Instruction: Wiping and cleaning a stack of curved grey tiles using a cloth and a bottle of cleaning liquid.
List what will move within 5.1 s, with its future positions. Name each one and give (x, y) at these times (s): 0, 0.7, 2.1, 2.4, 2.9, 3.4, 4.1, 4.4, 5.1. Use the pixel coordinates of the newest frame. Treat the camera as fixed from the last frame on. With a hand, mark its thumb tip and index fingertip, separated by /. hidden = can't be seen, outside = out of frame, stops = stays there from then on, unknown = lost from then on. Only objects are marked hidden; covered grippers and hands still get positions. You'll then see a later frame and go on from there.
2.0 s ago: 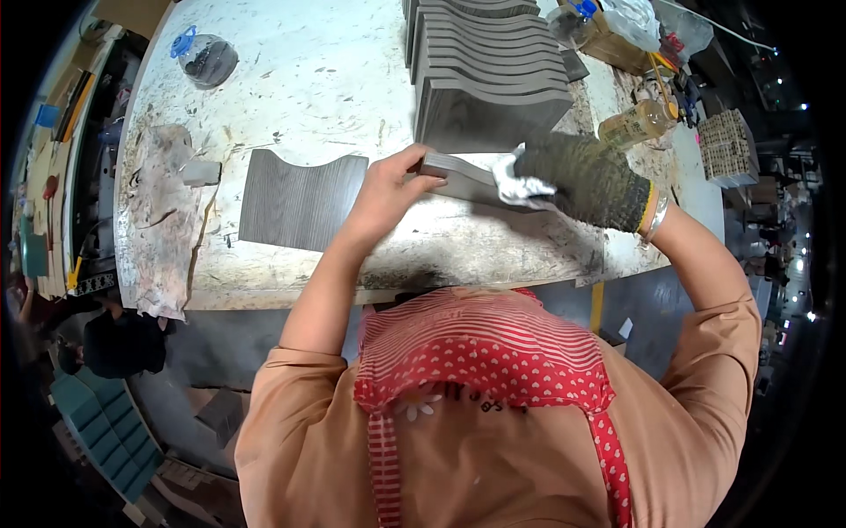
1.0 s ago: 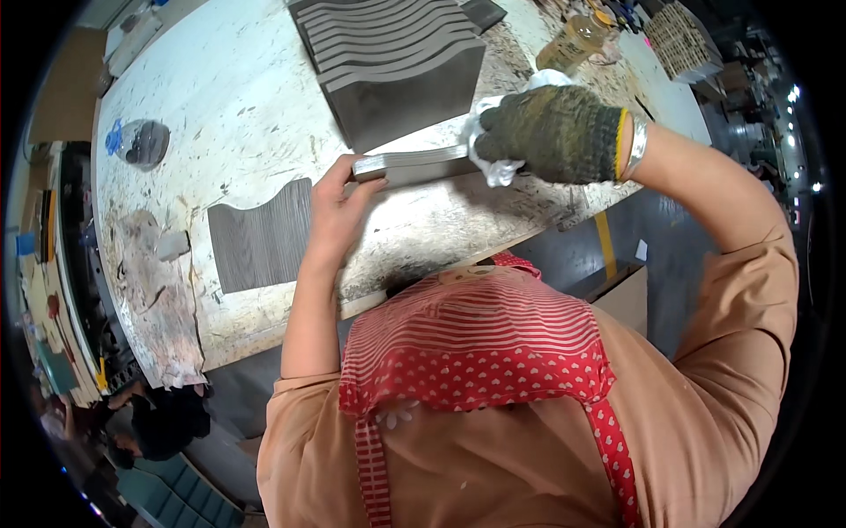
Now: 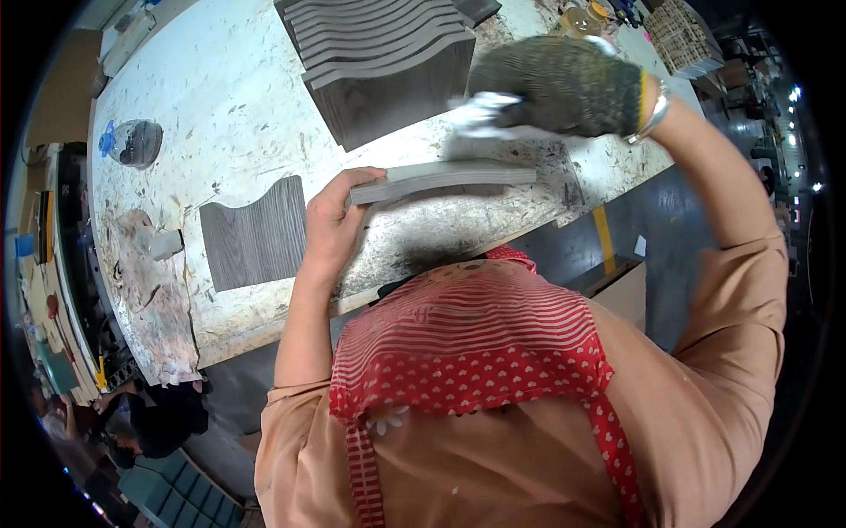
curved grey wood-grain tile: (443, 180) (414, 172) (260, 241) stops
curved grey wood-grain tile: (394, 103) (394, 103) (394, 103) (394, 103) (396, 106) (381, 202) (394, 171) (402, 171) (380, 199)
stained white cloth: (486, 116) (435, 105) (477, 160) (500, 123) (486, 134) (411, 114) (375, 127) (380, 127) (418, 90)
left hand: (370, 195)/(374, 176) (369, 165)/(364, 142) (198, 233)/(198, 220) (236, 182)/(208, 168) (371, 140)/(307, 119) (388, 185)/(385, 162) (389, 179)/(387, 159) (396, 180)/(395, 162) (376, 172)/(373, 157)
right hand: (477, 129)/(463, 95) (457, 118)/(433, 79) (483, 162)/(477, 140) (512, 90)/(512, 67) (476, 111)/(477, 86) (384, 194)/(353, 157) (369, 142)/(350, 115) (380, 143)/(373, 120) (334, 151)/(320, 118)

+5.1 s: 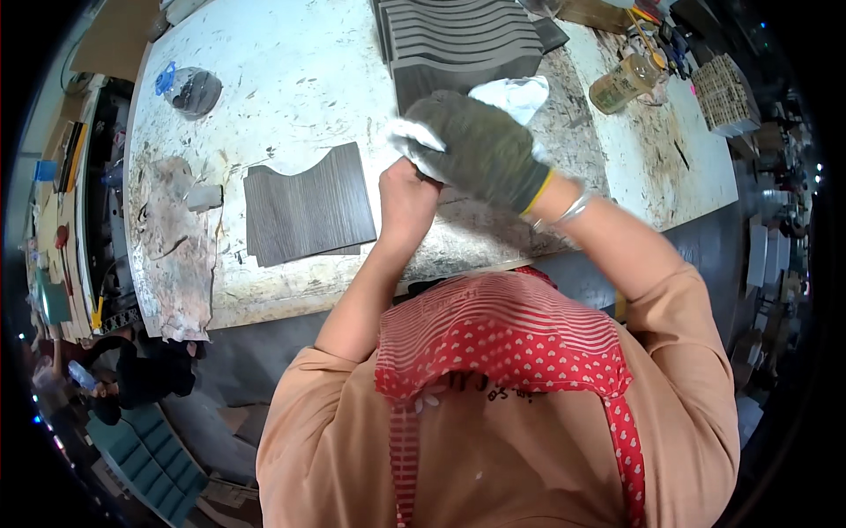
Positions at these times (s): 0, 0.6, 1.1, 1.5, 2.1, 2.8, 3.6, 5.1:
curved grey wood-grain tile: (447, 194) (486, 138) (439, 177) (477, 146) (451, 212) (432, 177) (469, 217) (469, 201)
stained white cloth: (502, 102) (531, 71) (551, 121) (574, 75) (476, 112) (472, 216) (463, 133) (550, 206)
left hand: (439, 169)/(439, 155) (448, 173)/(442, 149) (451, 180)/(443, 160) (451, 182)/(447, 154) (402, 115)/(428, 119) (390, 105)/(418, 140) (418, 106)/(423, 122) (397, 114)/(430, 140)
right hand: (413, 139)/(406, 105) (512, 65)/(521, 50) (473, 171)/(457, 121) (510, 127)/(500, 94) (477, 136)/(466, 91) (472, 251)/(447, 228) (466, 189)/(434, 172) (547, 219)/(527, 197)

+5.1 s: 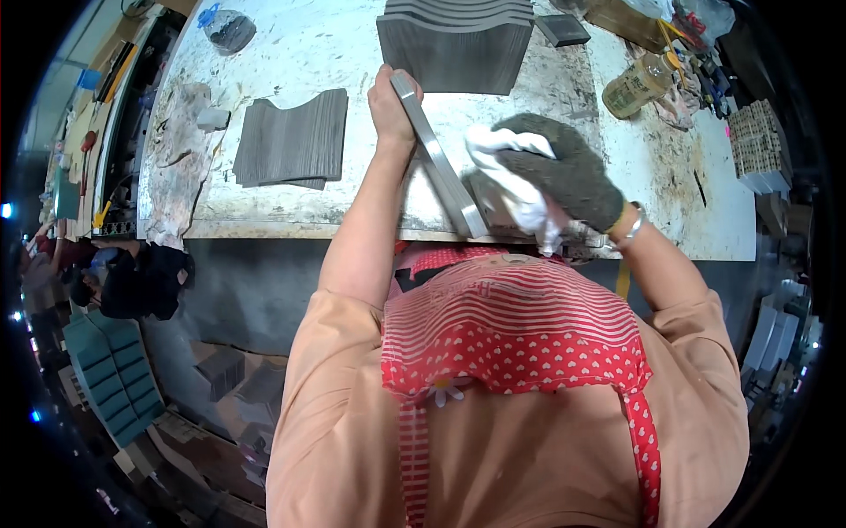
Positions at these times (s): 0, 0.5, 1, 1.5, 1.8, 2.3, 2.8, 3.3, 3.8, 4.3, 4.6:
curved grey wood-grain tile: (439, 161) (449, 177) (451, 174) (454, 178) (449, 167) (451, 163) (449, 163) (451, 167) (467, 182) (455, 169) (473, 119)
stained white cloth: (513, 172) (446, 133) (450, 126) (431, 105) (495, 198) (511, 216) (541, 226) (550, 208) (426, 74) (529, 193) (578, 163)
left hand: (382, 65)/(409, 94) (377, 71)/(413, 96) (382, 69)/(415, 95) (369, 71)/(412, 89) (387, 68)/(420, 96) (389, 66)/(416, 94) (385, 67)/(413, 94) (396, 67)/(416, 97) (410, 74)/(422, 72) (423, 129)/(417, 94) (426, 145)/(400, 129)
right hand: (505, 184)/(490, 158) (437, 144)/(447, 120) (443, 145)/(430, 118) (421, 127)/(412, 93) (492, 207)/(494, 170) (511, 238)/(510, 208) (528, 227)/(535, 209) (536, 204)/(542, 180) (426, 102)/(415, 70) (520, 212)/(519, 180) (615, 140)/(608, 115)

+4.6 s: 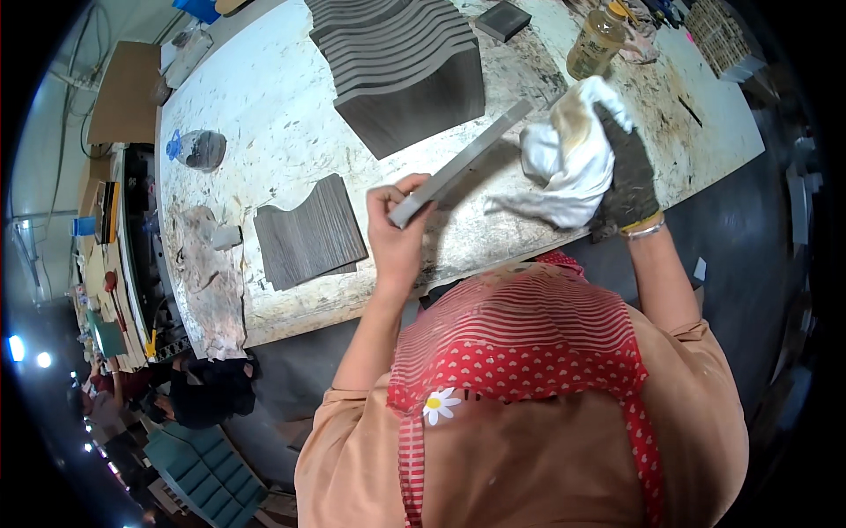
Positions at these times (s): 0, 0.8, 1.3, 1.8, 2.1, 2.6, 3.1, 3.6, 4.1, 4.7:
curved grey wood-grain tile: (461, 162) (484, 119) (457, 150) (428, 131) (419, 121) (442, 97) stops
stained white cloth: (571, 161) (446, 185) (562, 139) (574, 154) (579, 146) (611, 141) (632, 139) (659, 146) (650, 149) (648, 141)
plastic bottle with orange cap: (596, 41) (596, 41) (596, 41) (596, 41) (596, 41) (596, 41) (596, 41) (629, 114) (592, 97) (590, 80)
left hand: (430, 203)/(401, 200) (429, 213)/(422, 186) (424, 194)/(415, 168) (388, 163)/(366, 141) (357, 142)/(329, 129) (603, 116)/(592, 104) (584, 60)/(535, 12) (631, 136)/(634, 93) (599, 119)/(622, 90) (594, 95)/(617, 74)
right hand: (596, 124)/(581, 101) (425, 208)/(417, 174) (583, 100)/(577, 74) (626, 125)/(601, 101) (594, 139)/(601, 100) (639, 126)/(623, 112) (672, 123)/(642, 104) (698, 134)/(674, 114) (684, 137)/(663, 113) (686, 130)/(662, 109)

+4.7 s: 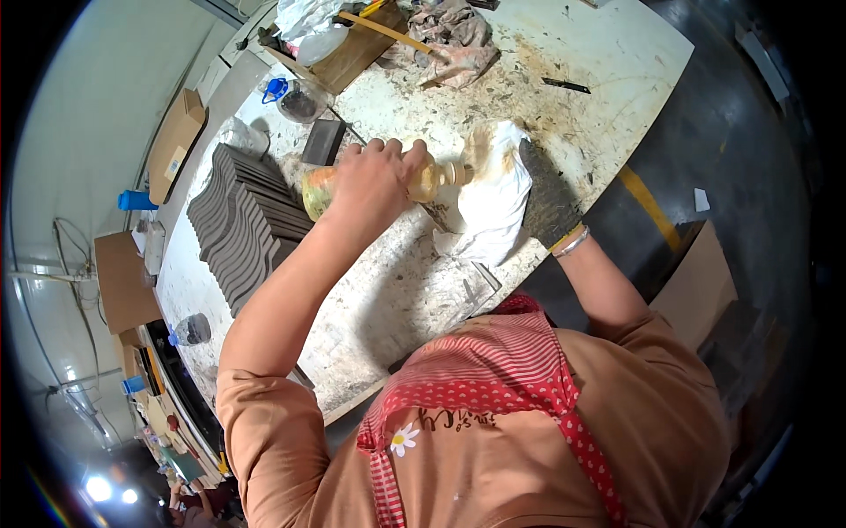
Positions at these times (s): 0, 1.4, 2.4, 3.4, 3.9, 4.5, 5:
curved grey wood-grain tile: (271, 268) (271, 268) (310, 335) (327, 344) (314, 346) (317, 355) (322, 353)
stained white cloth: (486, 194) (439, 205) (289, 318) (287, 272) (361, 257) (312, 311) (351, 275)
plastic bottle with orange cap: (383, 185) (387, 126) stops
left hand: (402, 190)/(414, 148) (262, 331)/(234, 335) (323, 339)/(320, 324) (330, 365)/(328, 350) (330, 373)/(313, 350) (330, 375)/(318, 357) (326, 377)/(318, 358)
right hand: (529, 147)/(496, 137) (449, 156)/(415, 169) (312, 333)/(288, 321) (293, 280)/(282, 263) (343, 239)/(336, 215) (334, 325)/(313, 308) (353, 284)/(338, 260)

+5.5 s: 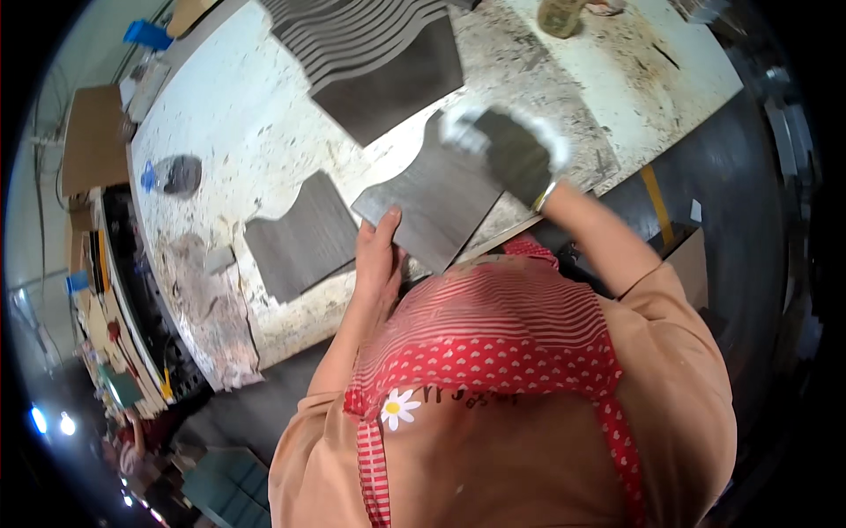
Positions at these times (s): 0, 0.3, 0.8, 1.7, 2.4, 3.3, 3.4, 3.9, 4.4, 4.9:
curved grey wood-grain tile: (434, 198) (323, 223) (301, 237) stops
curved grey wood-grain tile: (393, 91) (393, 91) (393, 91) (418, 154) (458, 89) (431, 147) (455, 92) (449, 117) (452, 122) (463, 98)
stained white cloth: (469, 131) (539, 120) (520, 104) (408, 108) (397, 139) (417, 98) (391, 137) (523, 28) (518, 49) (446, 141)
left hand: (394, 208)/(394, 195) (258, 232)/(279, 222) (267, 192)/(233, 185) (422, 164)/(408, 141) (426, 167)/(416, 148) (432, 165)/(417, 138) (426, 162)/(412, 140) (432, 175)/(418, 141) (432, 180)/(420, 144) (447, 180)/(437, 147)
right hand: (470, 149)/(461, 129) (541, 103)/(537, 91) (507, 69)/(505, 51) (419, 140)/(382, 117) (425, 176)/(387, 149) (439, 147)/(404, 106) (421, 170)/(389, 142) (512, 9)/outside (514, 22)/(514, 3) (448, 151)/(436, 118)

